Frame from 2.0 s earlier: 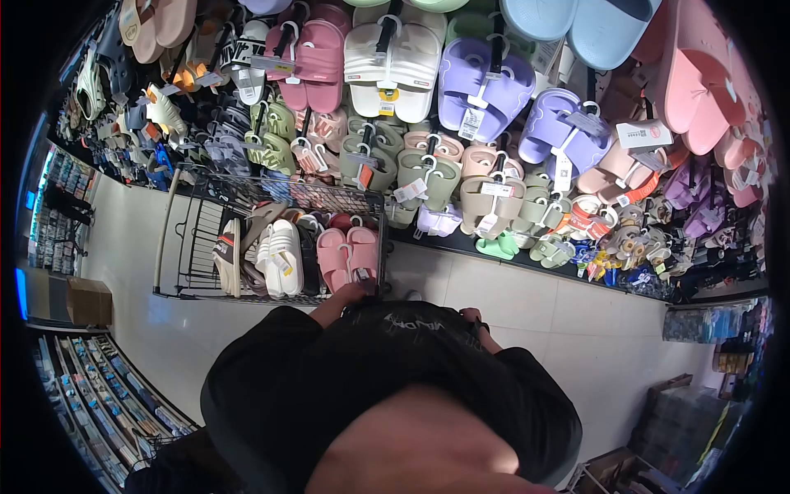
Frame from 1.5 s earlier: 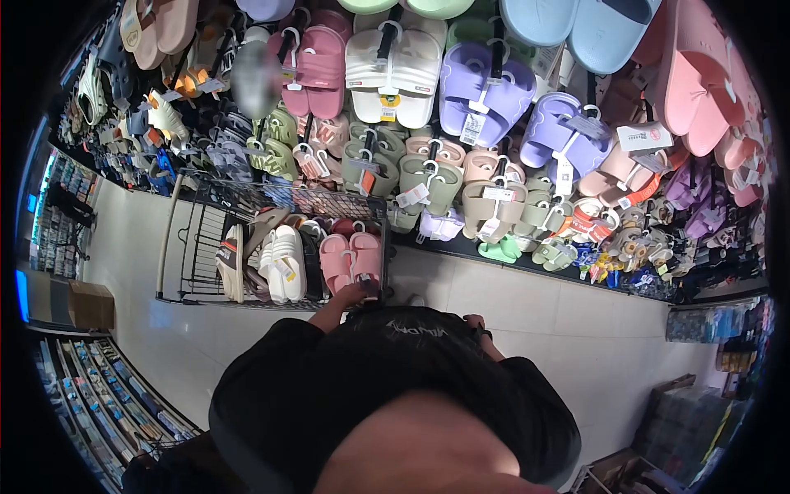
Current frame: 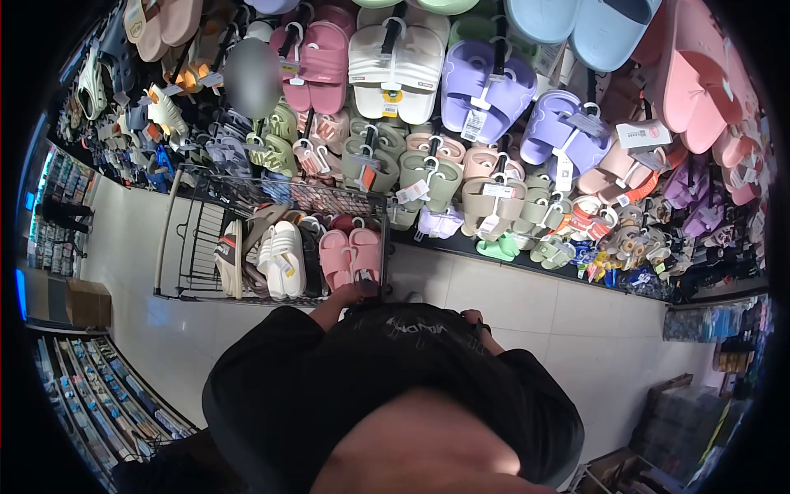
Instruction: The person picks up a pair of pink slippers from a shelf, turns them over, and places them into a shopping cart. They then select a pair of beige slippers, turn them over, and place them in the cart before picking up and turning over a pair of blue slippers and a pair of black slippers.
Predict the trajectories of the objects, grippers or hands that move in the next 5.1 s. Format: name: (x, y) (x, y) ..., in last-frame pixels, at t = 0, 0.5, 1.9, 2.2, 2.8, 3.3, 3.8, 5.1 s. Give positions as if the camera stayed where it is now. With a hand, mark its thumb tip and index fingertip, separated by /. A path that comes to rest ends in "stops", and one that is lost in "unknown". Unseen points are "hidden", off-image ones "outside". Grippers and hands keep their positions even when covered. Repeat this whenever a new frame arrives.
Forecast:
left hand: (357, 303)/(360, 298) (362, 292)/(356, 290) (359, 288)/(351, 290) (357, 292)/(349, 291) (358, 293)/(349, 291) (357, 292)/(350, 290) (356, 299)/(361, 295) (279, 291)/(277, 294)
right hand: (458, 319)/(459, 315) (459, 321)/(460, 317) (461, 318)/(462, 314) (463, 317)/(464, 314) (468, 317)/(466, 317) (466, 315)/(465, 314) (460, 318)/(461, 315) (373, 265)/(380, 269)

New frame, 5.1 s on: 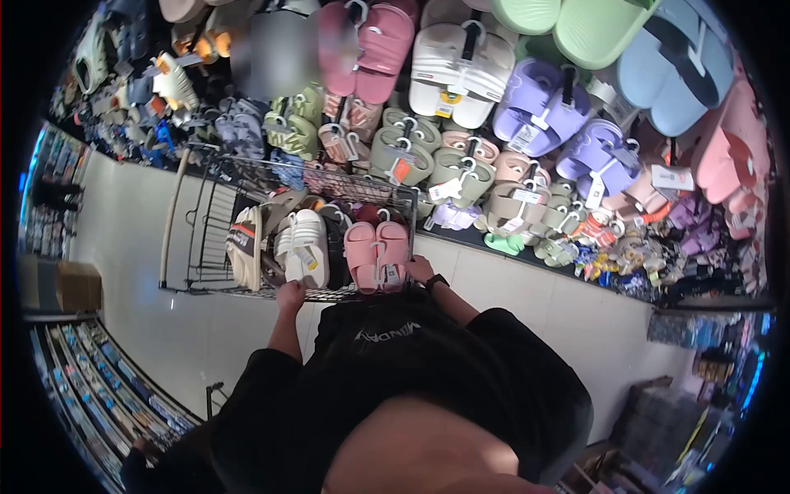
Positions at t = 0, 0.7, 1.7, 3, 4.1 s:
wire shopping cart: (291, 230) (260, 218) (219, 213) (175, 206) (140, 200)
left hand: (303, 286)/(300, 288) (277, 275)/(273, 280) (243, 262)/(242, 267) (192, 249)/(192, 252) (141, 230)/(141, 231)
right hand: (403, 261)/(407, 265) (381, 260)/(392, 258) (341, 251)/(355, 250) (271, 246)/(280, 243) (193, 231)/(200, 230)

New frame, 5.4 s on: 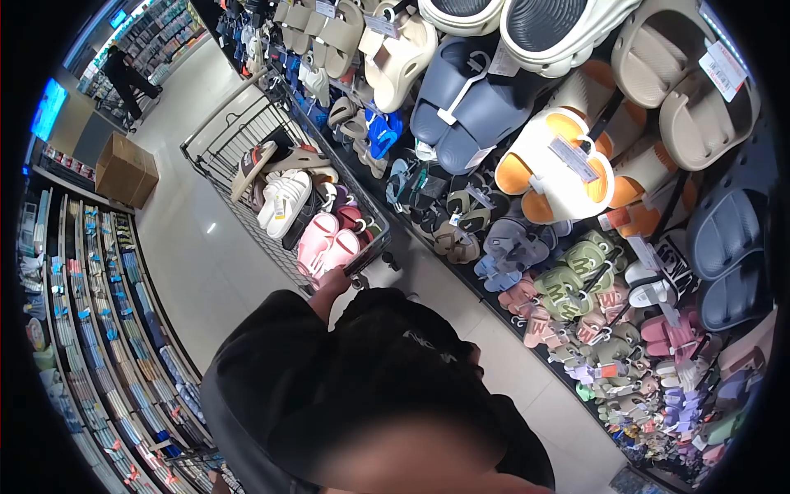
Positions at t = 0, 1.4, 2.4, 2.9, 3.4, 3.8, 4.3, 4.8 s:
wire shopping cart: (286, 185) (276, 167) stops
pair of dark blue slippers: (467, 105) (453, 87) (437, 105) (425, 130) (415, 249) (362, 273) (301, 236) (244, 169)
left hand: (349, 278)/(343, 271) (461, 136)/(469, 101) (452, 120)/(453, 109) (433, 138)/(447, 136) (399, 242)/(407, 236) (352, 257)/(368, 251) (290, 230)/(300, 215) (239, 171)/(249, 164)
right hand: (461, 342)/(460, 342) (463, 87)/(469, 65) (489, 91)/(491, 81) (497, 110)/(494, 106) (401, 304)/(432, 298) (329, 331)/(362, 321) (282, 301)/(300, 284) (233, 221)/(245, 201)

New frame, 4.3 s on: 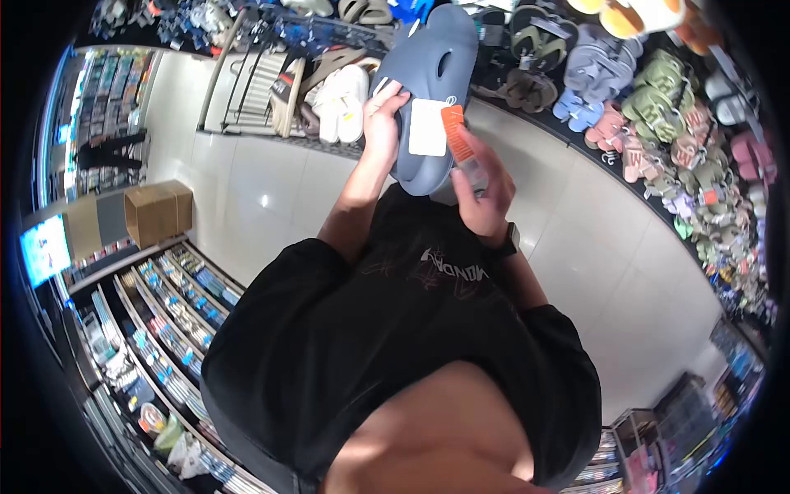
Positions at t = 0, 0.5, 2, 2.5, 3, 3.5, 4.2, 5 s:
wire shopping cart: (302, 89) (302, 89) (302, 89) (334, 100) (332, 98) (326, 99) (328, 82) (320, 77)
pair of dark blue slippers: (426, 93) (294, 76) (252, 83) (313, 92) (301, 92) (294, 81) stops
left hand: (404, 96)/(407, 78) (291, 86)/(297, 77) (267, 85)/(270, 78) (331, 121)/(338, 101) (301, 128)/(307, 124) (292, 122)/(296, 120) (290, 111)/(290, 112) (323, 131)/(309, 122)
right hand: (451, 167)/(472, 132) (321, 124)/(324, 98) (330, 104)/(330, 100) (390, 171)/(396, 159) (389, 169)/(395, 155) (388, 164)/(392, 158) (377, 146)/(381, 137) (425, 120)/(433, 115)

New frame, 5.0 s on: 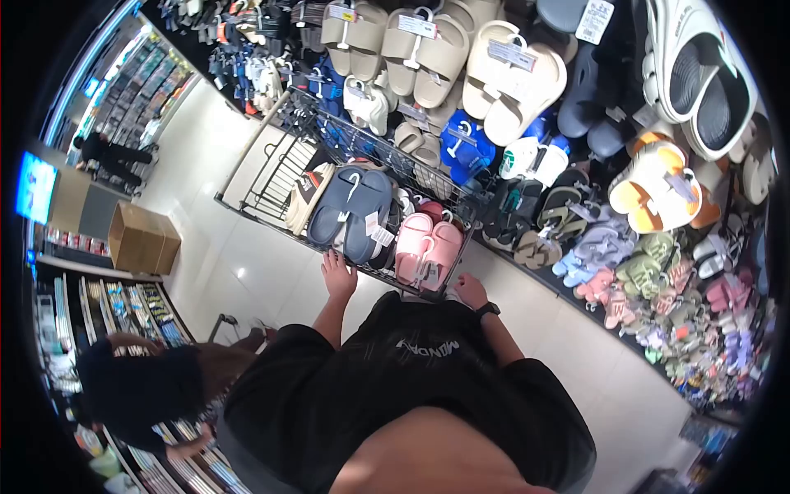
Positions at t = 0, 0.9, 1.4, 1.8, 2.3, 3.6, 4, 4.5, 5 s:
wire shopping cart: (352, 200) (339, 196) (327, 183) (311, 177) (286, 173) (262, 147) (259, 138) (253, 133) (258, 131)
left hand: (354, 268)/(341, 255) (293, 234)/(282, 244) (273, 213)/(272, 222) (260, 209)/(260, 215) (248, 205)/(249, 209) (226, 175)/(227, 181) (224, 170)/(227, 178) (230, 167)/(234, 175) (235, 171)/(239, 176)
right hand: (453, 284)/(459, 279) (436, 269)/(437, 278) (432, 262)/(435, 269) (405, 261)/(414, 266) (350, 266)/(373, 269) (315, 218)/(338, 223) (308, 206)/(331, 205) (299, 263)/(302, 269) (293, 246)/(296, 252)

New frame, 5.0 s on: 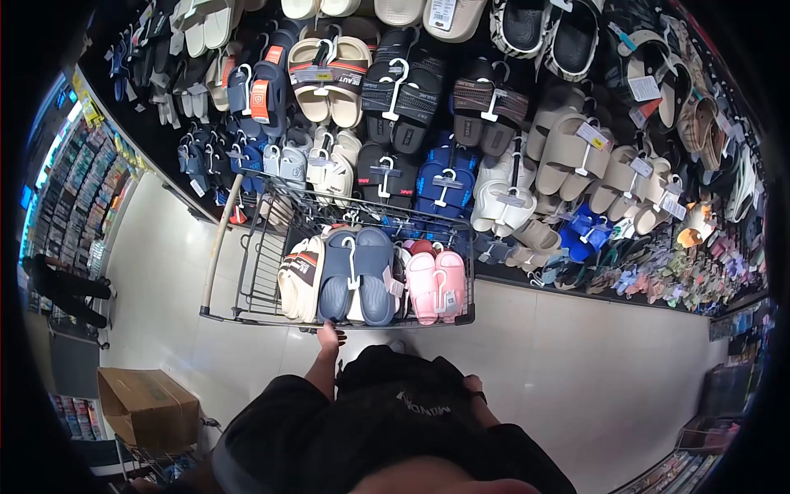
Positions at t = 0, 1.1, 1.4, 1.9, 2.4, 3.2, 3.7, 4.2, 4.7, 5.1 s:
pair of black slippers: (400, 96) (400, 96) (400, 96) (400, 96) (384, 95) (406, 216) (433, 288) (390, 289) (315, 261) (288, 270)
left hand: (331, 323)/(335, 326) (400, 364)/(395, 364) (394, 322)/(391, 324) (400, 159)/(394, 129) (401, 121)/(398, 108) (414, 229)/(407, 220) (410, 284)/(432, 274) (377, 302)/(395, 295) (317, 262)/(331, 253) (282, 269)/(295, 261)
right hand: (463, 377)/(463, 380) (495, 388)/(495, 388) (479, 389)/(478, 390) (467, 198)/(464, 193) (403, 66)/(405, 72) (463, 219)/(459, 199) (455, 329)/(463, 314) (421, 349)/(419, 348) (362, 326)/(359, 321) (317, 319)/(314, 318)

